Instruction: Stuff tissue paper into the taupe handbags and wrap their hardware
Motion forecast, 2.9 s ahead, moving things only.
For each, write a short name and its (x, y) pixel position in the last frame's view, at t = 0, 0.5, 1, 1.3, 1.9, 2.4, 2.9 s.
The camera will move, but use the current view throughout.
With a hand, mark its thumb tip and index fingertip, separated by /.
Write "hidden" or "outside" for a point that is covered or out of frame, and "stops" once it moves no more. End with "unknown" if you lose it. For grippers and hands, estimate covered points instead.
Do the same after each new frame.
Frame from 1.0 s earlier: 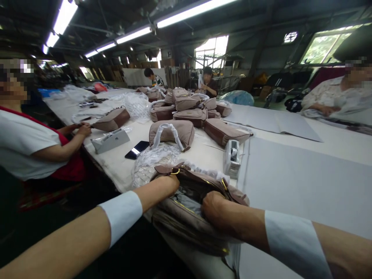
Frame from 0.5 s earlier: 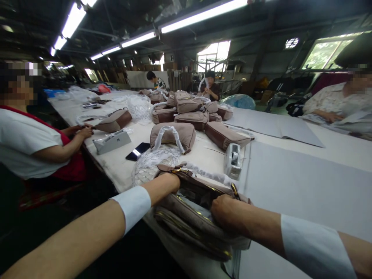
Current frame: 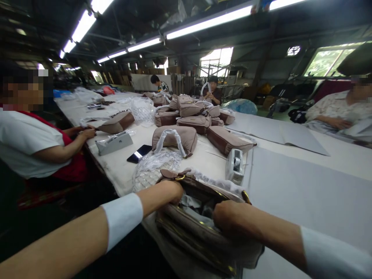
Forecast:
open taupe handbag: (205, 221) (203, 212) (200, 211) (200, 208) (201, 213) (197, 200) (202, 188)
crumpled tissue paper stuffing: (199, 211) (209, 212) stops
coiled dark strap with white wrap: hidden hidden hidden (191, 174) (188, 194) (209, 193) (209, 193)
flat tissue paper sheet: (314, 198) (314, 198) (314, 198) (314, 198) (314, 198) (314, 198) outside
left hand: (183, 199)/(180, 196) (175, 198)/(179, 195) (167, 187)/(176, 171) (168, 185)/(175, 164) (170, 182)/(176, 165) (192, 225)/(200, 210) (214, 242)/(220, 230)
right hand: (216, 220)/(219, 218) (199, 185)/(196, 181) (194, 182)/(191, 181) (198, 179)/(204, 177) (193, 202)/(193, 205) (283, 251)/(274, 232) outside/(318, 264)

